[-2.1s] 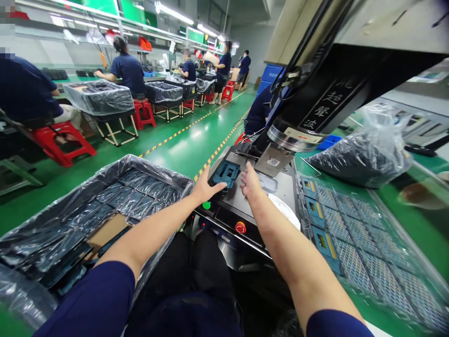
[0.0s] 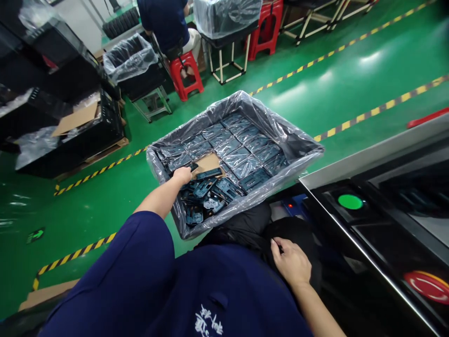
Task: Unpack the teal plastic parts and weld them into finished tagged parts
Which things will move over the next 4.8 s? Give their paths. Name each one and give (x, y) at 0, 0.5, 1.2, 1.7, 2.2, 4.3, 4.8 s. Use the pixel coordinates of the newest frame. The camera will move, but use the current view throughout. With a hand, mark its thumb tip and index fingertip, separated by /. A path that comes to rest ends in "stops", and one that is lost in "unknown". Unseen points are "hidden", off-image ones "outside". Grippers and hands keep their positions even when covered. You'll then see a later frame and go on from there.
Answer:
stack of teal plastic shells: (189, 168) (213, 172) (214, 180) (210, 179) (209, 179) (226, 186) (221, 191)
left hand: (193, 174)/(190, 173) (211, 182)/(211, 173) (219, 190)/(210, 180) (216, 189)/(204, 176) (215, 187)/(207, 177) (229, 187)/(240, 179) (227, 193)/(234, 185)

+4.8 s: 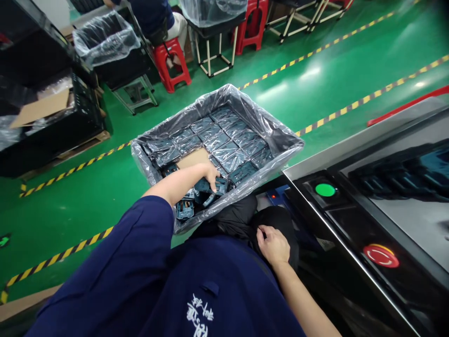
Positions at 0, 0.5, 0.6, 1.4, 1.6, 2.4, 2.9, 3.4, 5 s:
stack of teal plastic shells: (211, 184) (212, 174) (219, 173) (217, 173) (206, 174) (193, 179) (237, 203) (266, 243) (273, 246)
left hand: (217, 186)/(223, 178) (218, 178)/(220, 173) (225, 173)/(225, 173) (221, 171)/(223, 169) (207, 174)/(212, 170) (194, 176)/(201, 173) unknown
right hand: (259, 229)/(258, 228) (260, 229)/(259, 228) (260, 228)/(259, 228) (262, 229)/(259, 228) (261, 210)/(259, 207) (256, 176)/(263, 177) (247, 229)/(252, 208) (274, 225)/(268, 204) (279, 226)/(277, 213)

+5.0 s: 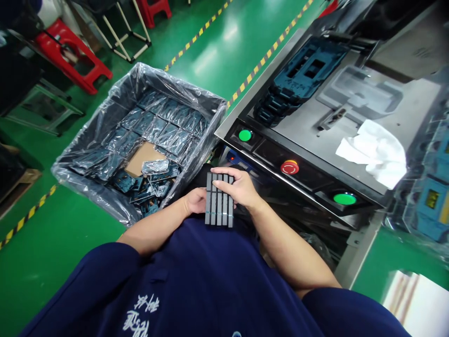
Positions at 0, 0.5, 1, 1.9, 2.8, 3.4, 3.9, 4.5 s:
stack of teal plastic shells: (220, 199) (220, 201) (219, 201) (219, 199) (221, 195) (224, 195) (225, 195) (229, 187)
left hand: (212, 198)/(226, 193) (211, 200)/(224, 194) (209, 202)/(222, 197) (216, 208)/(229, 179) (217, 205)/(224, 176) (219, 200)/(218, 175) (220, 203)/(218, 177) (225, 197)/(217, 173)
right hand: (213, 182)/(212, 172) (213, 186)/(220, 159) (215, 221)/(234, 172) (216, 215)/(229, 174) (218, 214)/(231, 174) (225, 208)/(234, 173) (223, 208)/(232, 174) (226, 195)/(234, 172)

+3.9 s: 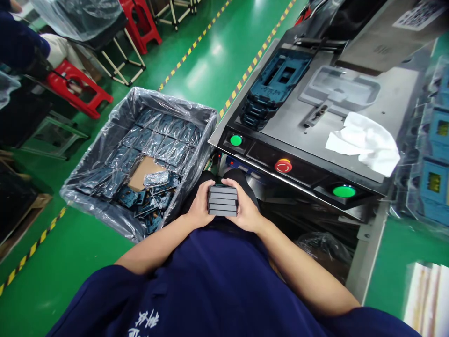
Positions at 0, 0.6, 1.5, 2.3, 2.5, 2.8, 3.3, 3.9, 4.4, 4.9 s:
stack of teal plastic shells: (222, 200) (226, 192) (229, 184) (228, 198) (227, 197) (227, 198) (226, 203) (228, 212) (226, 206) (214, 200)
left hand: (220, 209)/(214, 183) (223, 202)/(212, 180) (226, 211)/(213, 179) (219, 215)/(208, 184) (219, 214)/(208, 185) (220, 217)/(209, 189) (222, 236)/(216, 184) (228, 235)/(218, 186) (225, 232)/(217, 183) (198, 178)/(218, 185)
right hand: (222, 213)/(226, 179) (223, 200)/(229, 177) (222, 199)/(229, 173) (226, 214)/(226, 173) (225, 213)/(225, 174) (227, 214)/(224, 174) (225, 223)/(216, 182) (234, 224)/(216, 186) (232, 223)/(213, 186) unknown

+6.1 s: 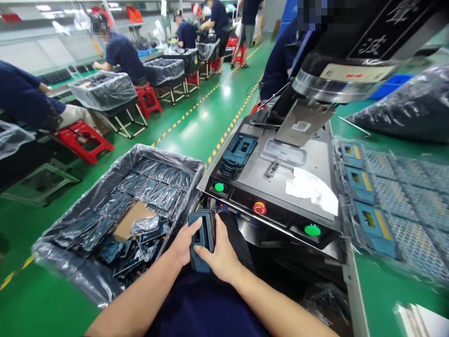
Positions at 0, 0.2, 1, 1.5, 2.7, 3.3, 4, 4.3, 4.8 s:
stack of teal plastic shells: (201, 240) (207, 232) (202, 207) (195, 223) (202, 237) (209, 245) (209, 227) (213, 216) (247, 136)
left hand: (201, 220)/(207, 218) (209, 222)/(210, 209) (195, 211)/(194, 197) (176, 223)/(193, 225) (184, 234)/(198, 240) (191, 248)/(210, 236) (199, 218)/(200, 203) (209, 206)/(207, 188) (254, 119)/(257, 128)
right hand: (198, 249)/(216, 214) (206, 236)/(221, 203) (202, 229)/(212, 198) (195, 223)/(201, 202) (196, 236)/(203, 213) (203, 258)/(198, 236) (213, 223)/(221, 206) (214, 218)/(225, 194) (254, 125)/(254, 120)

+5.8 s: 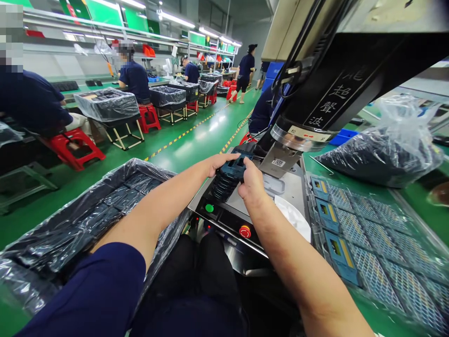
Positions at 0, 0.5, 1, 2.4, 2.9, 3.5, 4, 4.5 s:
single teal plastic shell: hidden hidden (231, 155) (227, 310) outside outside (246, 317) (239, 294)
yellow strip: hidden hidden hidden hidden outside outside (239, 326) (231, 301)
left hand: (241, 155)/(240, 164) (247, 157)/(242, 157) (229, 155)/(229, 141) (223, 304)/(225, 296) (253, 334)/(250, 327) (276, 330)/(277, 328) (238, 301)/(241, 307) (230, 278)/(233, 287)
right hand: (244, 157)/(242, 159) (245, 151)/(241, 149) (230, 167)/(246, 146) outside outside outside (258, 330)/(260, 330) (245, 315)/(245, 316)

